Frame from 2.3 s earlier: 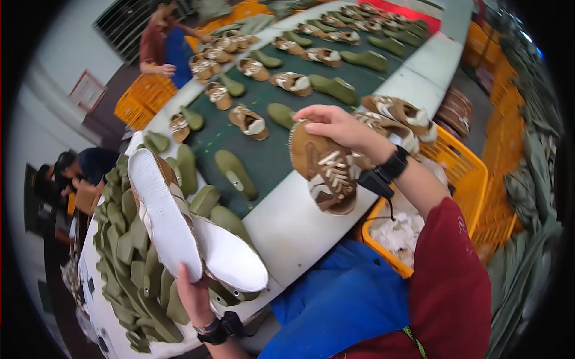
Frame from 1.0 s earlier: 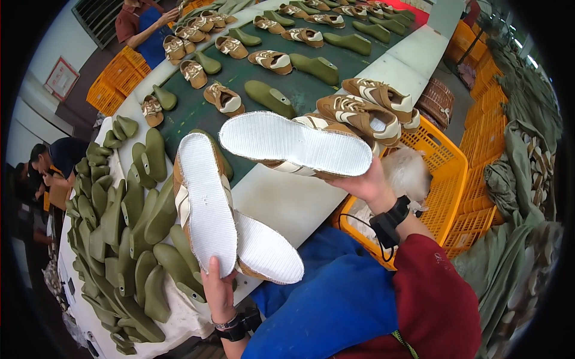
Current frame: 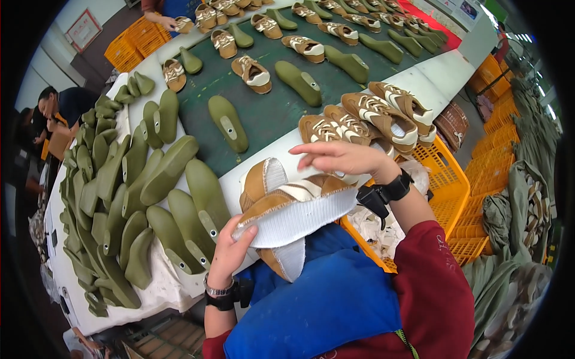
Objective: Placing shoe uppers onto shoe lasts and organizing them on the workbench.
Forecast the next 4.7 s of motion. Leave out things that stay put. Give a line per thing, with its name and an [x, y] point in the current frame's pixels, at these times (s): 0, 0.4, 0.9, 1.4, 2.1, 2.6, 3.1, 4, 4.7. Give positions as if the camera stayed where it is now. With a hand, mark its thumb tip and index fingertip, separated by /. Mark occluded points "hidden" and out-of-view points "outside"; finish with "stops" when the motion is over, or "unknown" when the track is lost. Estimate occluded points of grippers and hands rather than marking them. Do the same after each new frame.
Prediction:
brown shoe upper with white stripes: [292, 211] [282, 174] [289, 174] stops
brown shoe upper with white stripes: [268, 188] [243, 216] [226, 193] [248, 165] [261, 187] [258, 194] stops
brown shoe upper with white stripes: [320, 132] [320, 132] [320, 132] [320, 132] [350, 137] [272, 186] [268, 182] [223, 219] [252, 119]
left hand: [254, 228]/[253, 218] [220, 220]/[215, 210] [220, 222]/[211, 220] [263, 226]/[263, 207] [277, 229]/[266, 221] [207, 187]/[222, 177] [201, 199]/[210, 185] [185, 216]/[228, 187] [198, 240]/[180, 230]
right hand: [317, 153]/[296, 145] [325, 158]/[320, 153] [296, 189]/[281, 148] [304, 209]/[294, 197] [398, 127]/[377, 117] [356, 137]/[322, 147] [338, 139]/[325, 165] [263, 218]/[254, 204] [287, 156]/[288, 135]

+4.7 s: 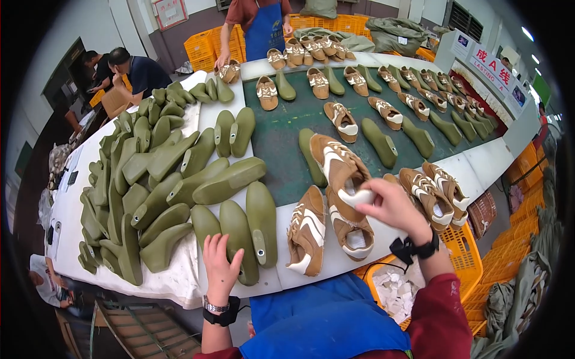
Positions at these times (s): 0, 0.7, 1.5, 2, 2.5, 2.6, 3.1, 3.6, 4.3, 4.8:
brown shoe upper with white stripes: [341, 171] [283, 130] [243, 138] stops
right hand: [356, 209]/[360, 192] [303, 136]/[292, 118] [415, 325]/outside unknown

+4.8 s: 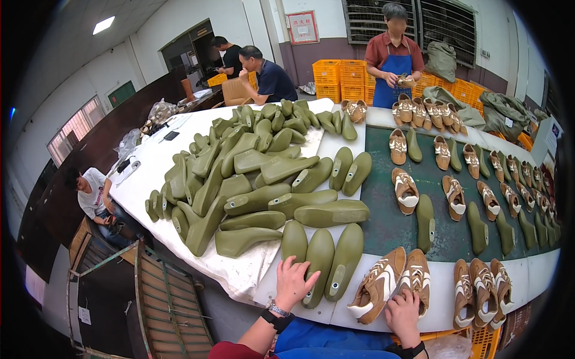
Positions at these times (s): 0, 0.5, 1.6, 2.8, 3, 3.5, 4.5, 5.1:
green plastic shoe last: [332, 213] [332, 213] [332, 213] [332, 213] [332, 213] [327, 215] [366, 208] [389, 212]
right hand: [387, 311]/[390, 305] [386, 311]/[389, 305] [385, 311]/[389, 307] [393, 317]/[395, 307] [406, 294]/[401, 281] [343, 220]/[337, 207] [387, 220]/[382, 196] [391, 231]/[388, 217]

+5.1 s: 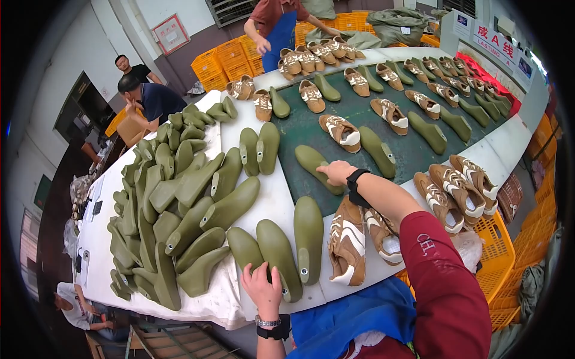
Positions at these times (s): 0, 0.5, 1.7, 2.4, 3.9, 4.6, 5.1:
green plastic shoe last: [317, 167] [310, 172] [337, 172] stops
left hand: [274, 270]/[266, 265] [275, 268]/[266, 264] [280, 266]/[268, 260] [280, 266]/[267, 261] [274, 275]/[263, 269] [321, 356]/[322, 354] [327, 346]/[325, 344]
right hand: [329, 184]/[319, 172] [314, 189]/[310, 181] [303, 274]/[301, 265] [353, 290]/[343, 276] [349, 289]/[349, 281] [431, 326]/[426, 325] [421, 341]/[417, 338]

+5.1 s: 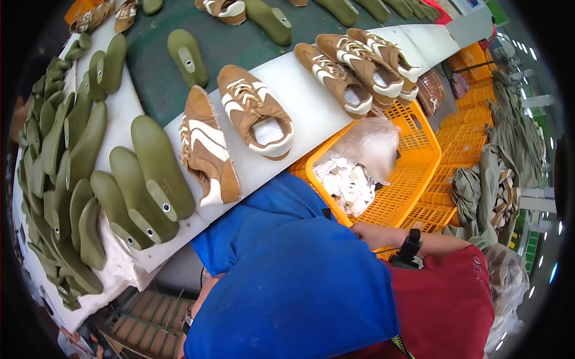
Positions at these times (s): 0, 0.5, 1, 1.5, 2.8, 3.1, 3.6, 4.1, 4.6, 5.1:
brown shoe upper with white stripes: [255, 111] [255, 111] [255, 111] [256, 114] [213, 37] [158, 49] [158, 35] stops
brown shoe upper with white stripes: [208, 148] [208, 148] [208, 148] [208, 148] [208, 148] [208, 148] [208, 148] [217, 132] [209, 137] [209, 137]
left hand: [239, 276]/[237, 273] [234, 294]/[232, 289] [129, 235]/[123, 224] [134, 246]/[120, 239] [122, 237]/[112, 230] [125, 239]/[114, 232] [126, 239]/[115, 232] [123, 234]/[115, 228] [57, 212]/[28, 188] [46, 226]/[38, 190]
right hand: [348, 253]/[342, 248] [319, 231]/[329, 232] [270, 161]/[265, 147] [230, 122]/[225, 114] [280, 22]/[268, 32] [171, 47]/[168, 46] [156, 72]/[145, 69] [241, 138]/[223, 121] [186, 75]/[172, 59] [170, 36]/[154, 31]

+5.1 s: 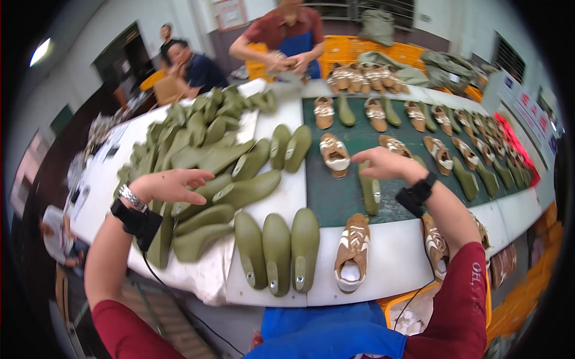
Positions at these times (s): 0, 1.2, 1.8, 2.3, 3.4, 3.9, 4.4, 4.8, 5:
stack of brown shoe uppers: [287, 66] [287, 66] [291, 180] [284, 178] [400, 258] [391, 263] stops
left hand: [204, 204]/[211, 177] [224, 175]/[205, 161] [258, 181]/[269, 186] [260, 181]/[268, 183] [371, 255]/[364, 235] outside/[244, 351] outside [121, 316]/[96, 281] [207, 285]/[213, 239]
right hand: [364, 174]/[354, 161] [325, 173]/[323, 144] [315, 179]/[317, 185] [298, 180]/[293, 172] [422, 264]/[436, 235] [441, 267]/[442, 241] [390, 267]/[381, 248] [387, 275]/[378, 255] [378, 294]/[370, 277]

